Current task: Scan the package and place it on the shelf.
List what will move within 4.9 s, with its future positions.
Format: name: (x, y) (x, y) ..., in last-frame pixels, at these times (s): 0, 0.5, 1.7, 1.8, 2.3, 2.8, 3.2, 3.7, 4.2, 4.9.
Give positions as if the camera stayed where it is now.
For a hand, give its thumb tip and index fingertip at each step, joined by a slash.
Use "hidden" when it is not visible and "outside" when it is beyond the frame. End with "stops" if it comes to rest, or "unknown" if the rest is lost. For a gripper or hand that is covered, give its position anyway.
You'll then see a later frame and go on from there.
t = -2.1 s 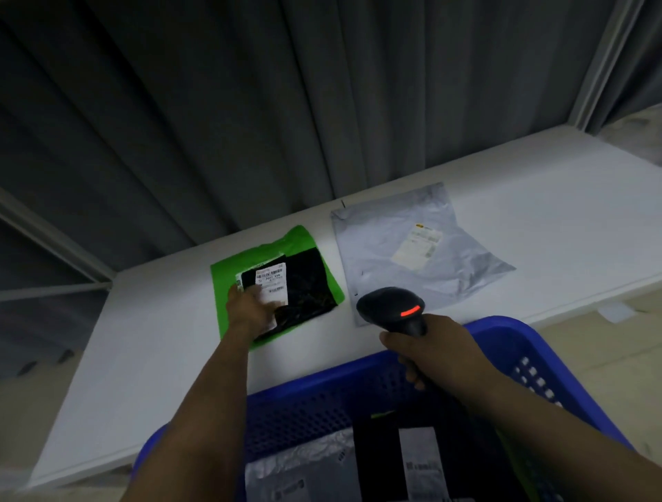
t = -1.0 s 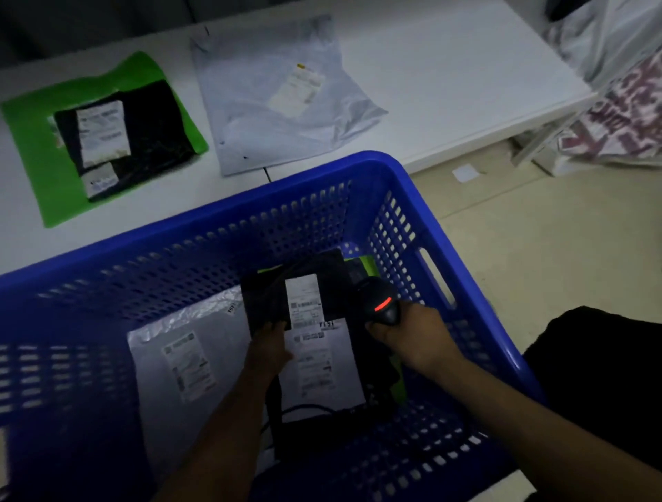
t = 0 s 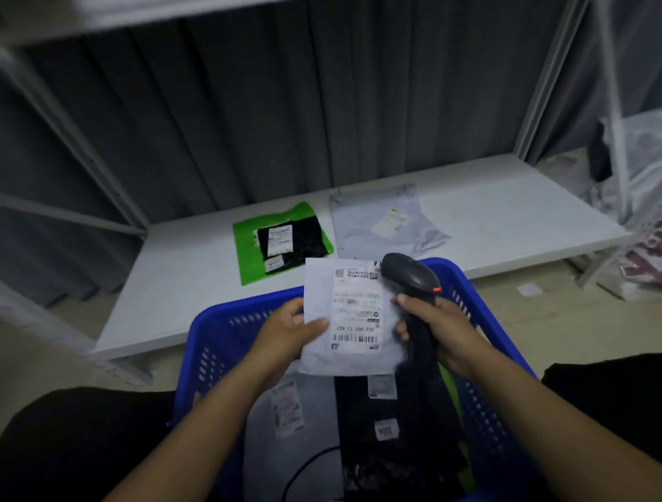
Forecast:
black handheld barcode scanner: (412, 276) (376, 329) (376, 235) (376, 223) (370, 237) (395, 270) (432, 354) (422, 346) (404, 307) (380, 309)
small white mailer: (352, 317) (274, 315) (287, 254) (289, 242) (302, 234) (311, 231) stops
large black mailer labeled 3004: (391, 424) (391, 424) (391, 424) (391, 424) (391, 424) (391, 424) (384, 408) (386, 394) (347, 352) (276, 313)
left hand: (324, 320)/(323, 305) (246, 327)/(247, 320) (261, 266)/(259, 263) (269, 255)/(264, 251) (294, 249)/(282, 242) (335, 307)/(336, 294) (359, 406)/(339, 393) (362, 379)/(360, 375) (316, 343)/(314, 327) (244, 312)/(241, 291)
right hand: (395, 301)/(392, 307) (372, 356)/(384, 366) (369, 252)/(380, 263) (370, 239)/(377, 248) (362, 248)/(369, 257) (387, 284)/(396, 294) (419, 368)/(429, 376) (410, 358)/(419, 366) (397, 325)/(408, 333) (374, 332)/(387, 347)

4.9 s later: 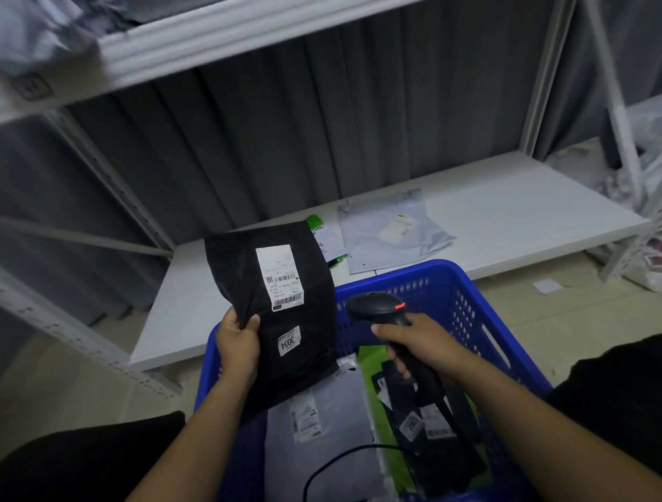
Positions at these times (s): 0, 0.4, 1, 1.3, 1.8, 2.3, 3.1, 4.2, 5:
black handheld barcode scanner: (376, 307) (372, 300) (459, 187) (470, 192) (453, 204) (435, 278) (452, 339) (396, 284) (371, 324)
large black mailer labeled 3004: (281, 316) (289, 313) (386, 220) (394, 223) stops
dark gray mailer labeled 2003: (429, 426) (429, 426) (429, 426) (429, 426) (429, 426) (429, 426) (434, 441) (347, 349) (289, 350)
left hand: (256, 318)/(253, 299) (265, 314)/(260, 296) (358, 202)/(353, 189) (367, 192)/(361, 185) (383, 236)/(375, 227) (394, 353)/(396, 340) (397, 369)/(393, 366) (315, 340)/(318, 328) (258, 332)/(265, 328)
right hand: (372, 329)/(385, 343) (369, 321)/(379, 334) (448, 202)/(454, 213) (459, 206)/(463, 214) (443, 215)/(453, 226) (429, 297)/(445, 301) (444, 351)/(453, 357) (383, 310)/(377, 310) (367, 342)/(381, 358)

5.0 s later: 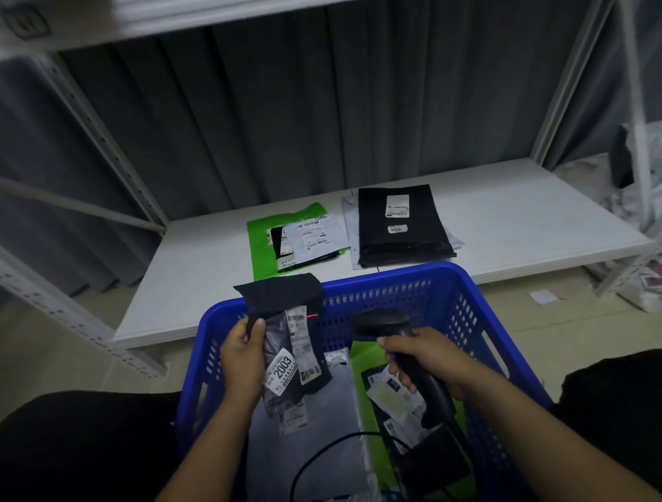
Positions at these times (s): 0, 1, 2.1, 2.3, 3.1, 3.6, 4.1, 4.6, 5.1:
black handheld barcode scanner: (382, 324) (395, 227) (420, 281) (440, 316) (448, 317) (392, 278) (374, 280) (375, 243) (394, 241)
dark gray mailer labeled 2003: (287, 342) (319, 231) (323, 240) stops
small white and yellow packet: (393, 396) (393, 396) (393, 396) (401, 393) (391, 381) (317, 320) (305, 319) (309, 284) (308, 234)
left hand: (259, 321)/(266, 318) (293, 206)/(296, 199) (375, 310)/(377, 299) (394, 377)/(382, 359) (384, 375)/(383, 373) (313, 343)/(309, 331) (302, 343)/(298, 330) (304, 302)/(302, 294) (303, 245)/(291, 235)
right hand: (376, 343)/(390, 360) (385, 241)/(391, 250) (409, 296)/(423, 304) (431, 333)/(439, 337) (440, 334)/(448, 335) (388, 296)/(402, 307) (371, 297)/(386, 310) (370, 259)/(378, 268) (386, 253)/(392, 265)

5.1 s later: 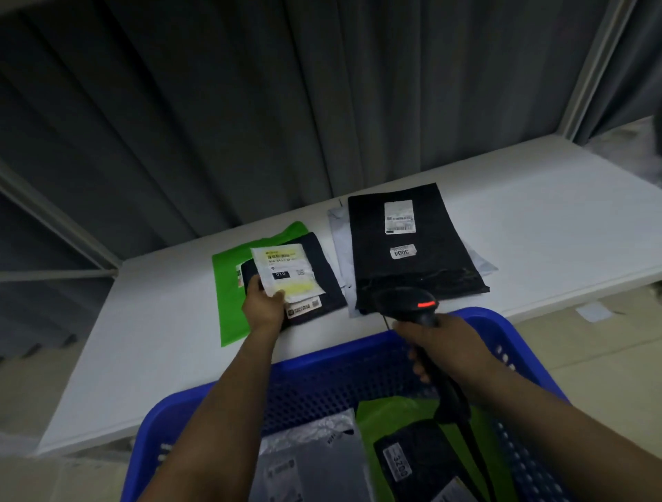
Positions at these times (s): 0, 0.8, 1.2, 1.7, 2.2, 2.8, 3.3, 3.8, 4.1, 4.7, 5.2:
black handheld barcode scanner: (405, 303) (482, 418) (533, 449) (520, 447) (434, 432) (481, 420) outside outside outside (401, 294) (405, 296)
dark gray mailer labeled 3200: (429, 471) (429, 471) outside outside outside outside outside outside outside (284, 306) (291, 283)
left hand: (280, 293)/(263, 278) (384, 444)/(384, 413) (404, 481)/(389, 438) (405, 466)/(402, 453) (355, 477)/(363, 467) outside (178, 470)/(176, 477) (191, 472)/(174, 499) (196, 462)/(187, 472) (256, 321)/(248, 302) (287, 303)/(271, 292)
right hand: (395, 325)/(405, 343) (470, 445)/(497, 465) (523, 479)/(556, 499) (513, 478)/(538, 494) (439, 500)/(425, 462) (450, 493)/(424, 460) outside outside outside (385, 318)/(397, 334) (388, 312)/(398, 330)

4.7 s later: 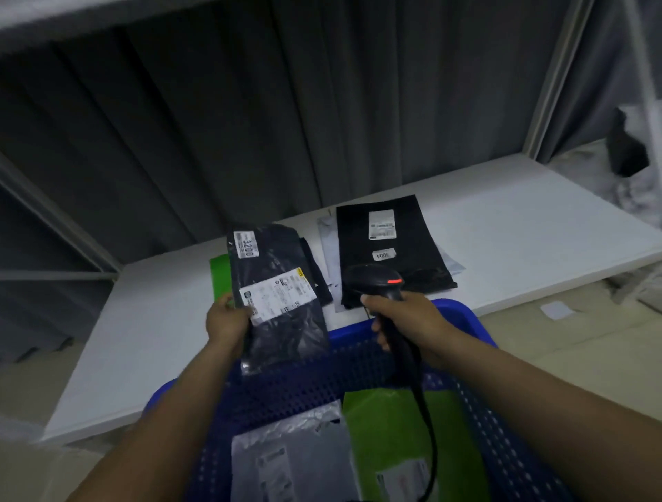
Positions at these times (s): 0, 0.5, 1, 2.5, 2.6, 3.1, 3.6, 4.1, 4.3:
black handheld barcode scanner: (373, 279) (379, 285) (391, 339) (369, 455) (370, 452) outside outside outside (380, 417)
dark gray mailer labeled 3200: (277, 296) (284, 282) stops
light gray poly mailer: (295, 461) (295, 461) (295, 461) (287, 481) (275, 462) (216, 440) (215, 466) outside (284, 497)
left hand: (252, 311)/(245, 296) (280, 301)/(265, 292) (300, 390)/(300, 367) (242, 438)/(252, 434) (221, 431)/(231, 428) outside/(125, 496) outside/(138, 495) (174, 482)/(187, 480) (223, 434)/(234, 448)
right hand: (361, 299)/(370, 312) (365, 298)/(373, 313) (383, 363)/(397, 375) (358, 493)/(367, 495) (356, 492)/(368, 495) outside outside outside (376, 458)/(398, 466)

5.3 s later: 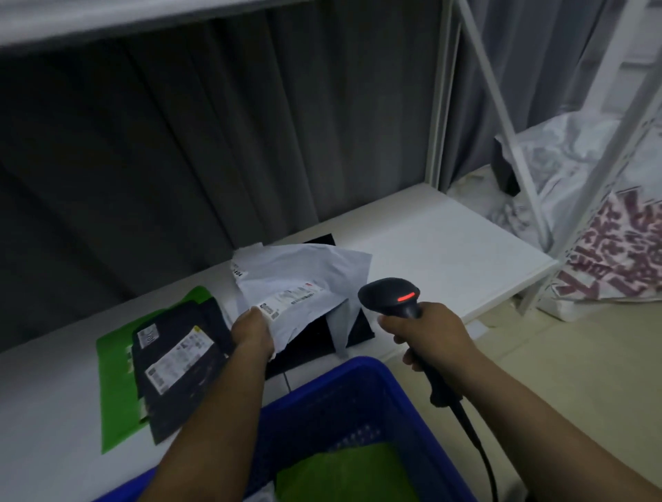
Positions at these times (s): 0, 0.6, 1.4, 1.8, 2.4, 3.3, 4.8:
black handheld barcode scanner: (390, 296) (358, 315) (345, 396) outside outside outside (364, 296)
light gray poly mailer: (300, 290) (280, 297) (313, 301) stops
clear bag with black contents: outside outside outside outside outside outside (292, 298)
left hand: (256, 309)/(260, 311) (239, 329)/(233, 321) (273, 458)/(275, 430) outside outside outside (259, 288)/(249, 271)
right hand: (382, 320)/(392, 330) (351, 337)/(369, 346) (342, 428)/(367, 437) outside outside outside (353, 317)/(361, 330)

